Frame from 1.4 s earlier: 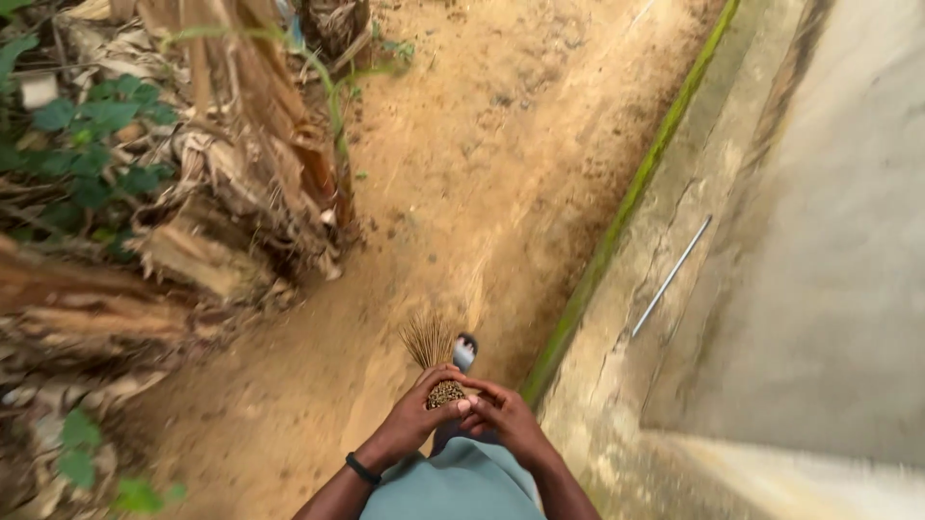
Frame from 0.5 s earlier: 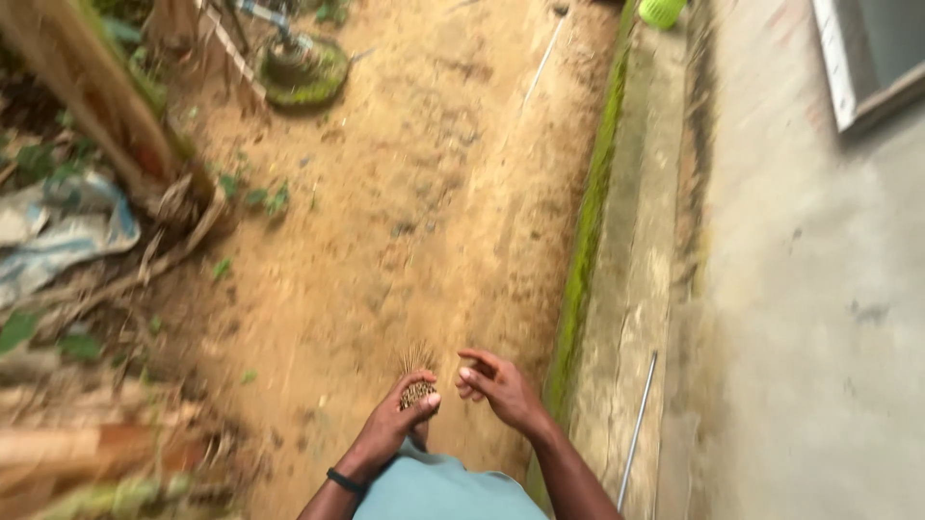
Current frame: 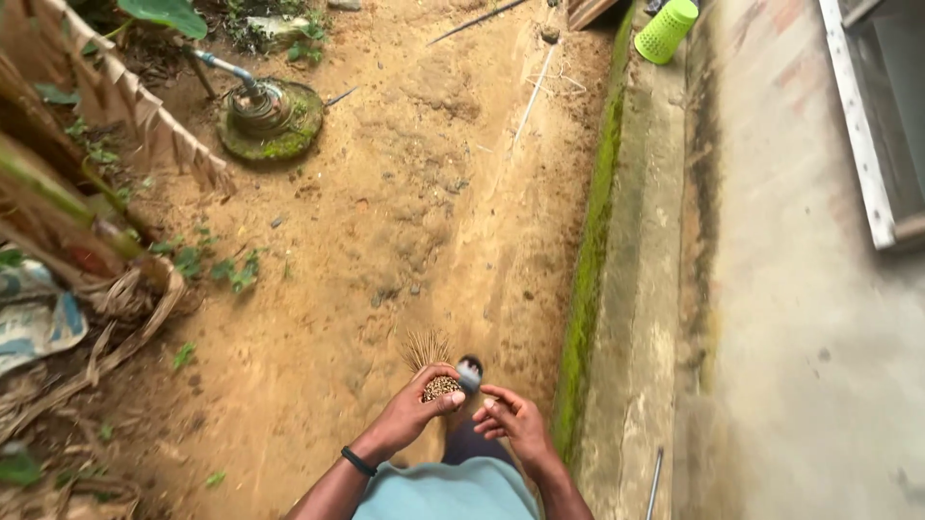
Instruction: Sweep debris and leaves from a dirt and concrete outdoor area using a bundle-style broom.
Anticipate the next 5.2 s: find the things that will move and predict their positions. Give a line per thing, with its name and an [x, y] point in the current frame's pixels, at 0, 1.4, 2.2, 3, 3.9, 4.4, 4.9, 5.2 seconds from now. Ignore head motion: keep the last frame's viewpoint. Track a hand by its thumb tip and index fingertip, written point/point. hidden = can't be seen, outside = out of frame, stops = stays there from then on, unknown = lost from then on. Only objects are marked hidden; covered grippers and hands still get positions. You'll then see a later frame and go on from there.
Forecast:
bundle broom of thin brown sticks: [435, 371] outside outside outside outside outside outside outside
left hand: [458, 397]/[458, 379] outside/[573, 1] outside outside outside outside outside outside
right hand: [490, 404]/[484, 390] [579, 12]/[571, 20] outside outside outside outside outside outside

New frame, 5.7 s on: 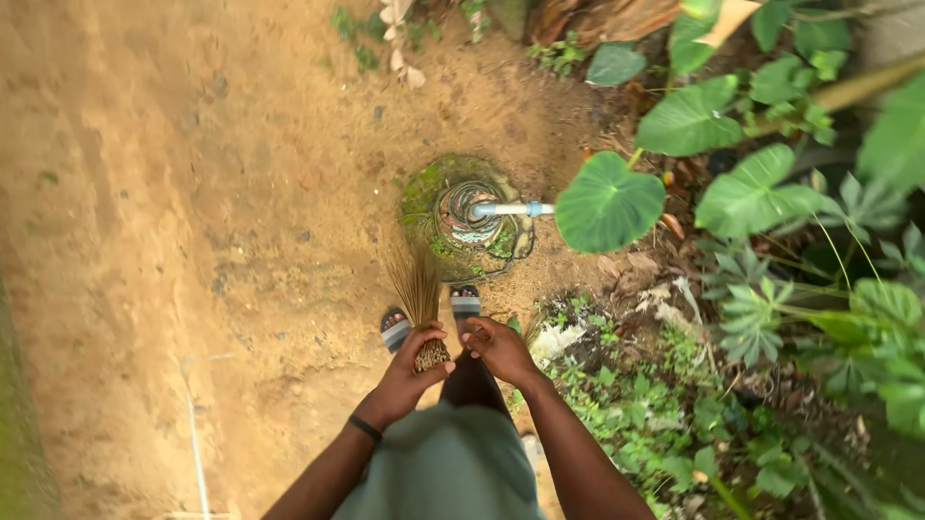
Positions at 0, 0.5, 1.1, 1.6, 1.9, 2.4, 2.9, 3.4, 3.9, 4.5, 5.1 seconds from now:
bundle broom of thin brown sticks: [423, 311] [423, 220] [426, 228] [431, 235] [430, 242] [400, 314] [344, 507] outside outside outside outside
left hand: [450, 368]/[444, 337] [485, 318]/[479, 299] [492, 315]/[484, 299] [501, 322]/[492, 306] [509, 327]/[497, 310] [495, 370]/[479, 359] outside/[403, 502] outside outside outside outside
right hand: [465, 339]/[470, 324] [494, 240]/[497, 223] [501, 219]/[499, 210] [498, 221]/[497, 205] [500, 236]/[498, 204] [474, 308]/[478, 305] [376, 487]/[396, 506] outside outside outside outside

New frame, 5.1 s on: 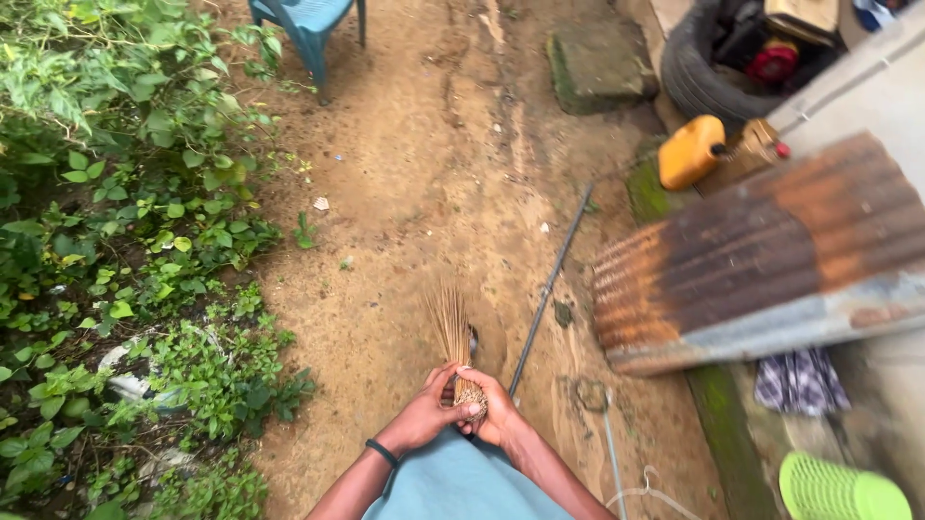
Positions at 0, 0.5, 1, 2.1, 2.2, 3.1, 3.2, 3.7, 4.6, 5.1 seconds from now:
bundle broom of thin brown sticks: [458, 351] [473, 174] [456, 46] outside outside outside outside outside outside outside
left hand: [475, 408]/[460, 364] [495, 214]/[470, 189] [467, 72]/[456, 65] outside outside outside outside outside outside outside
right hand: [463, 368]/[447, 384] [479, 185]/[471, 200] [457, 58]/[448, 72] outside outside outside outside outside outside outside

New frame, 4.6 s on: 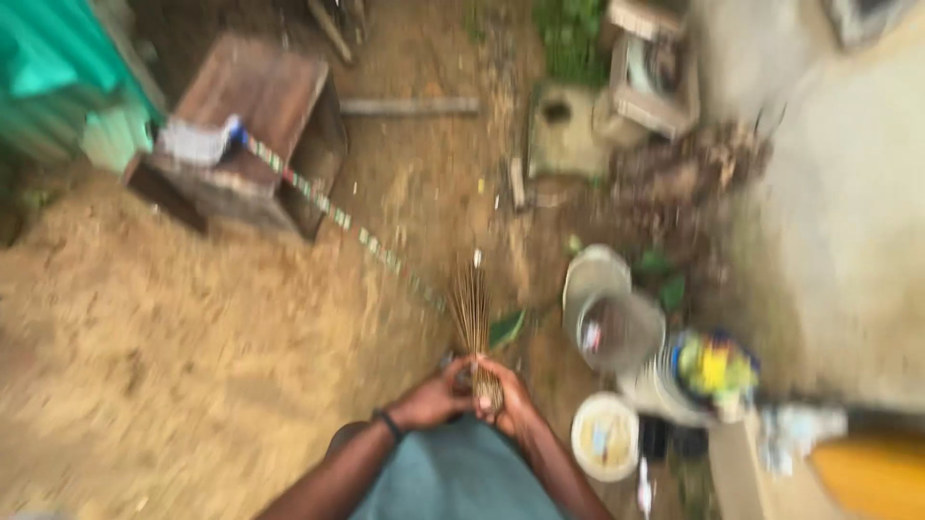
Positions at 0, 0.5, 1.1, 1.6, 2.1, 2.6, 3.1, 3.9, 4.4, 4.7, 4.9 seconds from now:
bundle broom of thin brown sticks: [477, 335] [528, 202] [479, 46] outside outside outside outside outside outside outside outside
left hand: [482, 404]/[479, 358] [538, 246]/[529, 223] [484, 68]/[476, 80] outside outside outside outside outside outside outside outside
right hand: [485, 356]/[476, 362] [536, 221]/[521, 229] [485, 60]/[477, 68] outside outside outside outside outside outside outside outside

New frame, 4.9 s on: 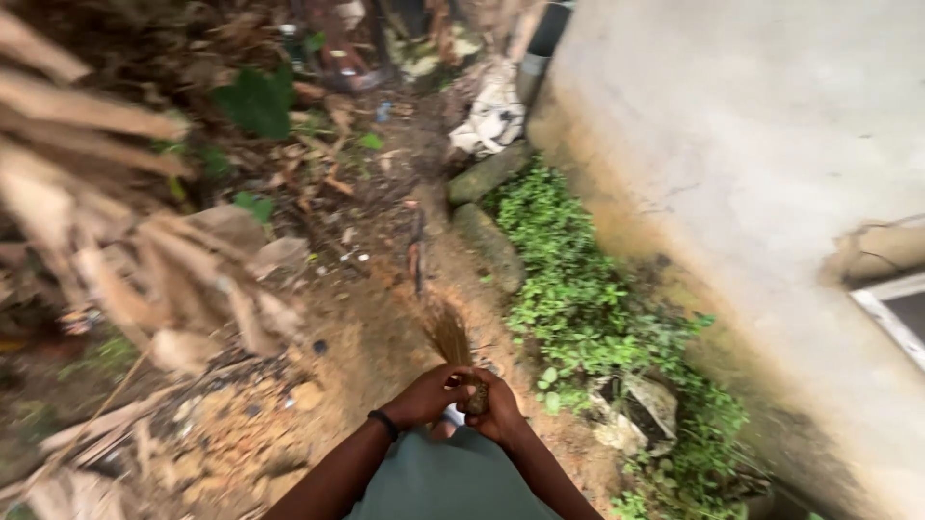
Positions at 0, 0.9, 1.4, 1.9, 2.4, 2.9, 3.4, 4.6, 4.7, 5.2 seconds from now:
bundle broom of thin brown sticks: [460, 358] [526, 317] [528, 296] [515, 261] [490, 252] [477, 290] [461, 310] [484, 355] [478, 353] [461, 399]
left hand: [472, 387]/[474, 373] [541, 342]/[535, 334] [532, 316]/[529, 313] [503, 272]/[504, 272] [501, 244]/[502, 263] [491, 278]/[483, 298] [471, 300]/[473, 319] [473, 345]/[472, 356] [465, 342]/[469, 353] [431, 388]/[424, 391]
right hand: [478, 366]/[460, 375] [537, 330]/[524, 334] [544, 307]/[521, 310] [517, 276]/[500, 270] [511, 254]/[481, 249] [509, 286]/[473, 282] [488, 307]/[454, 301] [463, 343]/[462, 336] [451, 340]/[447, 331] [435, 403]/[437, 395]

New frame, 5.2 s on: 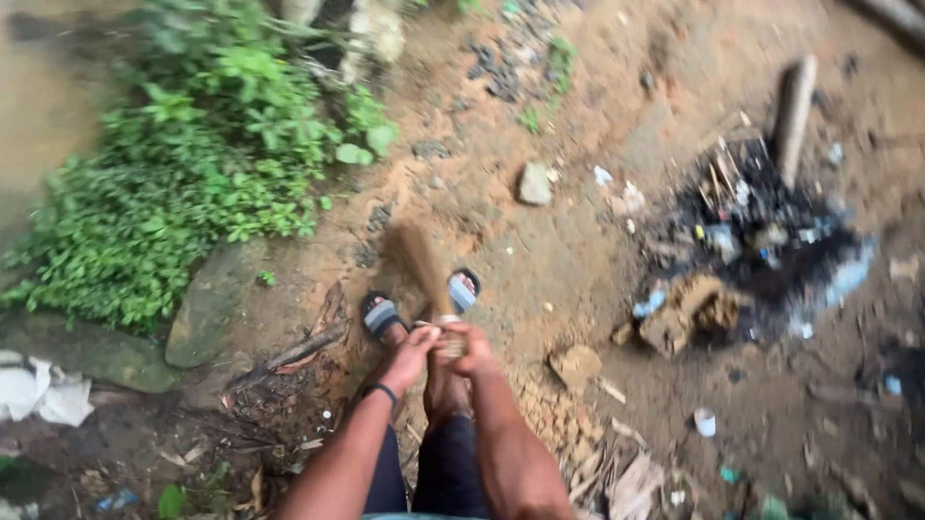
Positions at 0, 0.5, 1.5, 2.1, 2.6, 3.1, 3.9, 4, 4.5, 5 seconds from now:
bundle broom of thin brown sticks: [431, 286] [490, 296] [653, 276] [667, 228] [676, 247] [694, 294] [606, 188] [578, 157] [660, 134] [644, 87]
left hand: [435, 332]/[440, 331] [482, 351]/[468, 331] [570, 295]/[564, 294] [557, 245]/[549, 254] [603, 256]/[590, 262] [623, 306]/[608, 309] [573, 226]/[578, 238] [572, 182]/[578, 192] [586, 122]/[576, 138] [556, 79]/[549, 93]
right hand: [449, 322]/[439, 322] [470, 362]/[457, 355] [636, 294]/[632, 285] [639, 259]/[628, 254] [662, 283]/[652, 277] [679, 341]/[668, 331] [584, 234]/[578, 236] [567, 194]/[559, 192] [617, 158]/[607, 156] [610, 113]/[606, 115]

